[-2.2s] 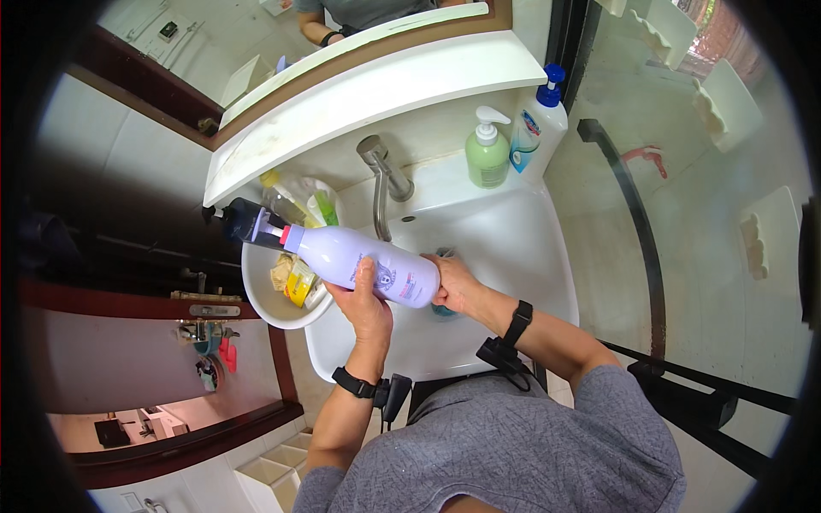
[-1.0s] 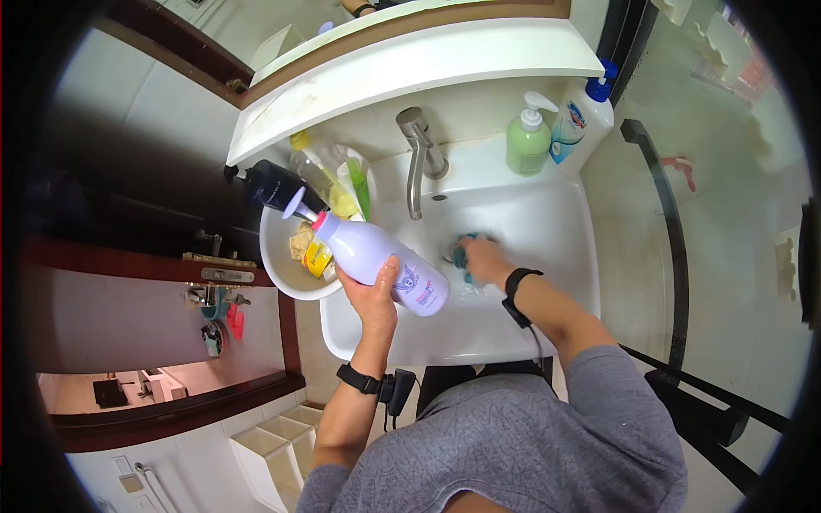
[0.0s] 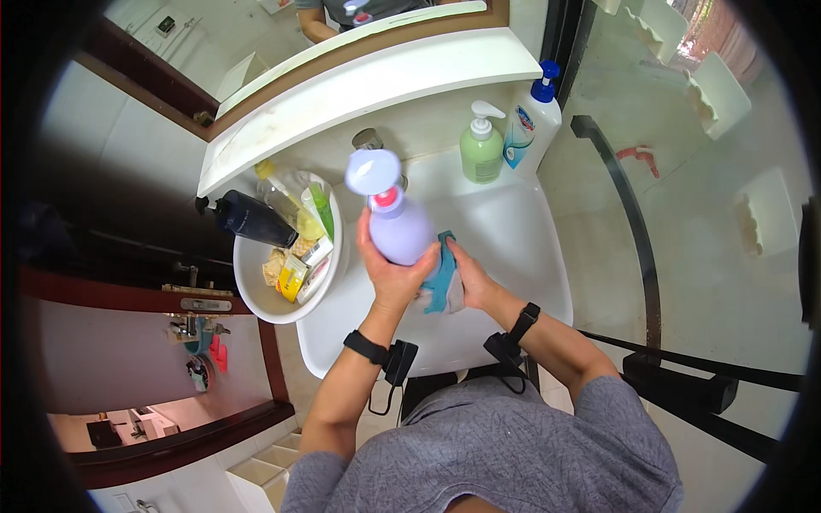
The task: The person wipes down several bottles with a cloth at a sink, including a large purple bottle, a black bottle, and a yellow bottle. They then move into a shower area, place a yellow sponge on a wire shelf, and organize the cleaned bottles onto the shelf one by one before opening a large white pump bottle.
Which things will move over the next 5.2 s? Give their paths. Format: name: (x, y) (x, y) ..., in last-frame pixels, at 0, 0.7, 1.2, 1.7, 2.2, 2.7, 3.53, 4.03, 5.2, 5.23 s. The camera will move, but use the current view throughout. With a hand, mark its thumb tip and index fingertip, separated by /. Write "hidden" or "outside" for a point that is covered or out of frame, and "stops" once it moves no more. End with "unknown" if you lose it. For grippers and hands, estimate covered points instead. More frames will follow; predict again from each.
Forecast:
large purple pump bottle: (400, 228) (427, 140) (436, 149) stops
dark navy-black pump bottle: (254, 219) (254, 219) (254, 219) (255, 221) (223, 252) (292, 335) (393, 282) (384, 291) (396, 278) (396, 279)
blue and grey cloth: (441, 276) (470, 280) (460, 277) (453, 285) (448, 283) (434, 277) (359, 293) (431, 252) (375, 282) (377, 279)
left hand: (432, 247)/(366, 212) (454, 158)/(399, 130) (270, 210)/(263, 215) (223, 193)/(226, 197) (164, 242)/(182, 243) (204, 322)/(233, 321) (343, 300)/(347, 291) (358, 307)/(353, 310) (415, 303)/(349, 271) (418, 302)/(351, 270)
right hand: (450, 237)/(424, 251) (462, 255)/(463, 262) (447, 253)/(450, 259) (439, 263)/(445, 268) (433, 264)/(438, 269) (423, 266)/(426, 267) (373, 320)/(356, 296) (428, 247)/(433, 236) (393, 291)/(369, 283) (395, 290)/(371, 280)

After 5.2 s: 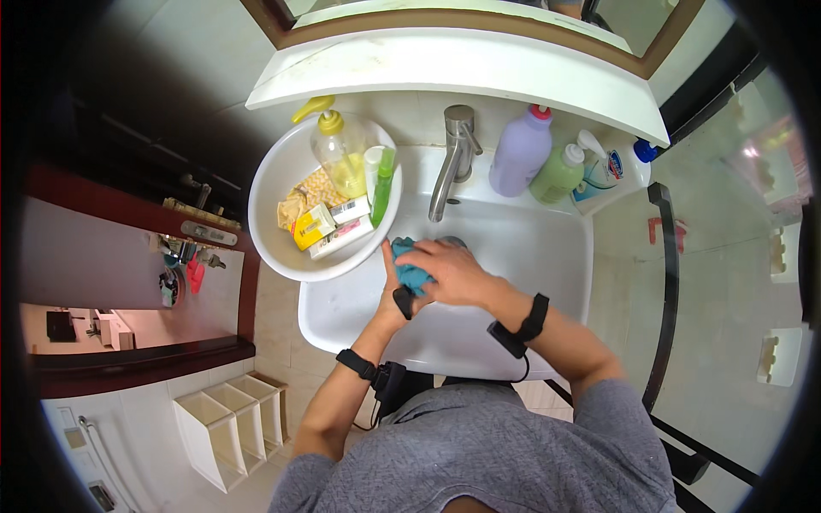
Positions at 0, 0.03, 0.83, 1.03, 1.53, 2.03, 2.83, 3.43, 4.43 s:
dark navy-black pump bottle: (430, 267) (430, 268) (436, 257) (468, 251) (500, 249) (496, 238) (458, 264) (418, 261) (427, 272)
blue and grey cloth: (409, 265) (412, 263) (465, 257) (453, 302) (487, 296) (504, 291) (495, 262) (406, 233) (448, 237)
left hand: (438, 297)/(380, 242) (442, 297)/(383, 241) (452, 276)/(427, 233) (455, 266)/(440, 233) (498, 270)/(506, 228) (519, 262)/(522, 218) (462, 250)/(452, 250) (395, 248)/(400, 245) (397, 270)/(385, 258)
right hand: (425, 280)/(404, 264) (426, 279)/(406, 261) (469, 296)/(455, 274) (462, 315)/(451, 298) (498, 293)/(490, 281) (519, 285)/(516, 271) (498, 268)/(498, 254) (411, 252)/(409, 240) (441, 242)/(440, 239)

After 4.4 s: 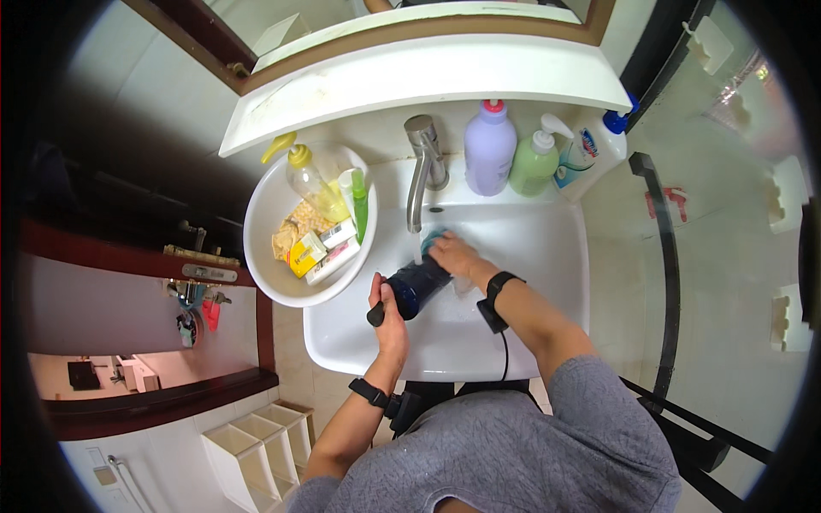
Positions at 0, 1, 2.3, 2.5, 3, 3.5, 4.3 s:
dark navy-black pump bottle: (416, 285) (424, 293) (407, 304) (414, 316) (424, 315) (554, 244) (609, 202)
blue and grey cloth: (436, 248) (433, 253) (450, 272) (456, 289) (458, 292) (488, 311) hidden
left hand: (385, 287)/(374, 277) (443, 309)/(402, 277) (375, 310)/(372, 297) (371, 313)/(376, 303) (414, 285)/(418, 279) (575, 213)/(560, 214) (591, 237)/(570, 174)
right hand: (430, 253)/(429, 250) (425, 262)/(422, 252) (442, 263)/(444, 263) (451, 274)/(455, 279) (455, 314)/(458, 268) (508, 262)/(563, 224) (572, 241)/(591, 241)

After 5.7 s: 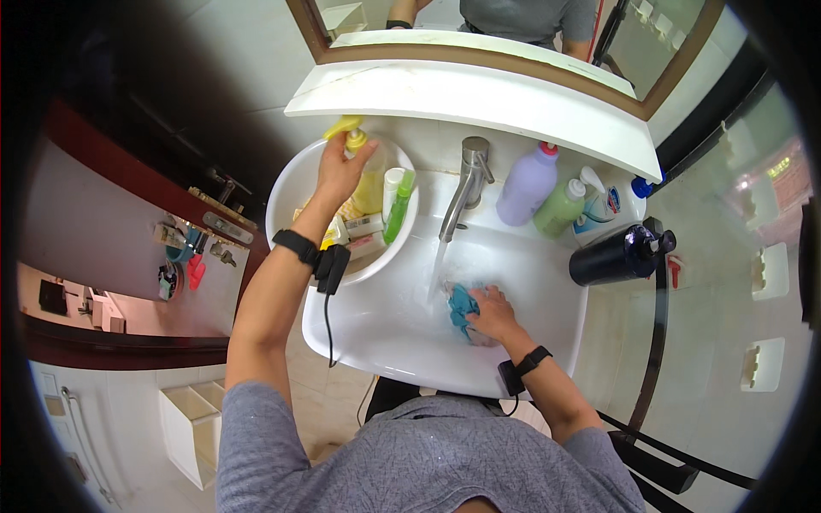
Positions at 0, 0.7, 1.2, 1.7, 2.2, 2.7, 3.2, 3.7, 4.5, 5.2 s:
clear bottle with yellow pump: (363, 177) (311, 226) (274, 231) (216, 253) (217, 267) (251, 309) (358, 334) (439, 272) (435, 280) (439, 283)
blue and grey cloth: (467, 313) (463, 302) (463, 302) (463, 302) (463, 302) (463, 302) (450, 304) (474, 294) (465, 276) (468, 279)
white plastic basin: (343, 212) (363, 257) (353, 260) (350, 302) (353, 208) stops
left hand: (372, 144)/(356, 130) (276, 192)/(272, 196) (223, 205)/(227, 208) (152, 235)/(167, 232) (157, 255)/(171, 252) (216, 285)/(223, 286) (360, 329)/(355, 322) (441, 263)/(435, 253) (414, 289)/(407, 274) (428, 300)/(414, 270)
right hand: (469, 317)/(473, 292) (406, 301)/(404, 293) (405, 299)/(404, 295) (429, 326)/(425, 313) (379, 259)/(392, 248) (369, 266)/(382, 263) (454, 315)/(458, 282) (476, 303)/(474, 282) (462, 264)/(464, 254) (468, 267)/(468, 256)

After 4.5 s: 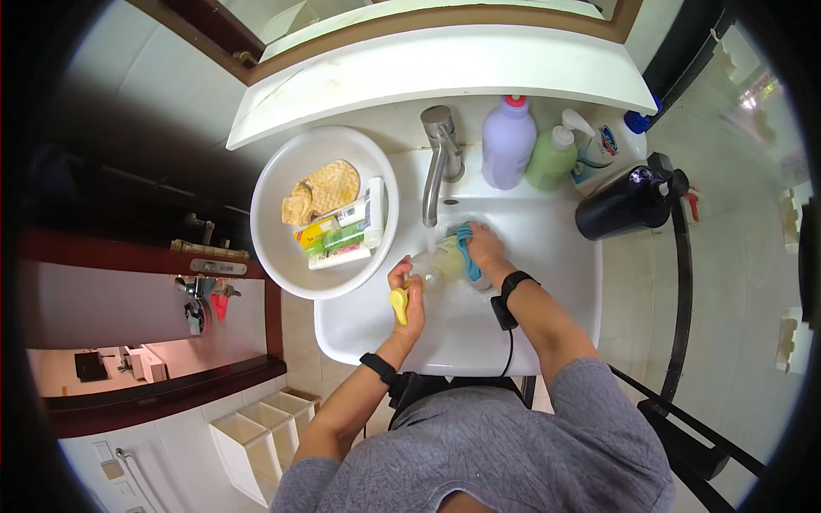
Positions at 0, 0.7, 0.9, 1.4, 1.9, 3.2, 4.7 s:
clear bottle with yellow pump: (436, 264) (442, 266) (431, 269) (438, 265) (428, 278) (438, 281) (441, 265)
blue and grey cloth: (468, 253) (472, 255) (463, 259) (470, 262) (441, 271) (455, 257) (472, 269)
left hand: (416, 278)/(406, 265) (432, 287)/(413, 259) (423, 272)/(407, 266) (435, 290)/(403, 256) (423, 294)/(431, 266) (436, 305)/(403, 246) (444, 292)/(420, 250)
right hand: (464, 239)/(466, 227) (472, 241)/(470, 229) (469, 254)/(459, 237) (474, 253)/(468, 236) (444, 274)/(432, 261) (446, 246)/(440, 237) (474, 251)/(468, 234)

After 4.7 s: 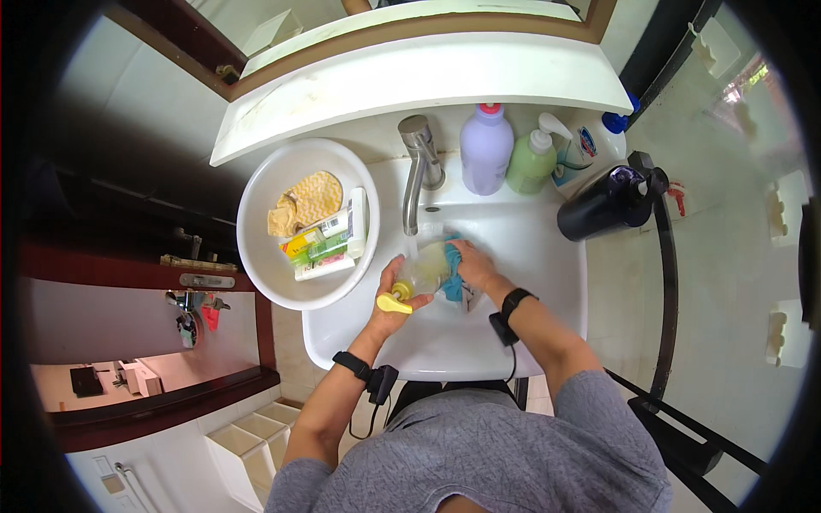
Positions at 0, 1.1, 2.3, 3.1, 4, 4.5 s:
clear bottle with yellow pump: (423, 272) (411, 295) (184, 180) (254, 79) stops
blue and grey cloth: (454, 274) (456, 291) (472, 305) (469, 305) (423, 314) (423, 314)
white tube: (357, 222) (357, 222) (357, 222) (357, 222) (359, 266) (430, 259)
left hand: (428, 298)/(401, 258) (394, 310)/(377, 289) (60, 167)/(144, 101) (177, 124)/(177, 133) (368, 243)/(367, 253) (440, 254)/(415, 232)
right hand: (457, 256)/(449, 239) (448, 259)/(449, 271) (468, 277)/(469, 278) (471, 279)/(472, 279) (416, 267)/(414, 260) (444, 248)/(428, 260)

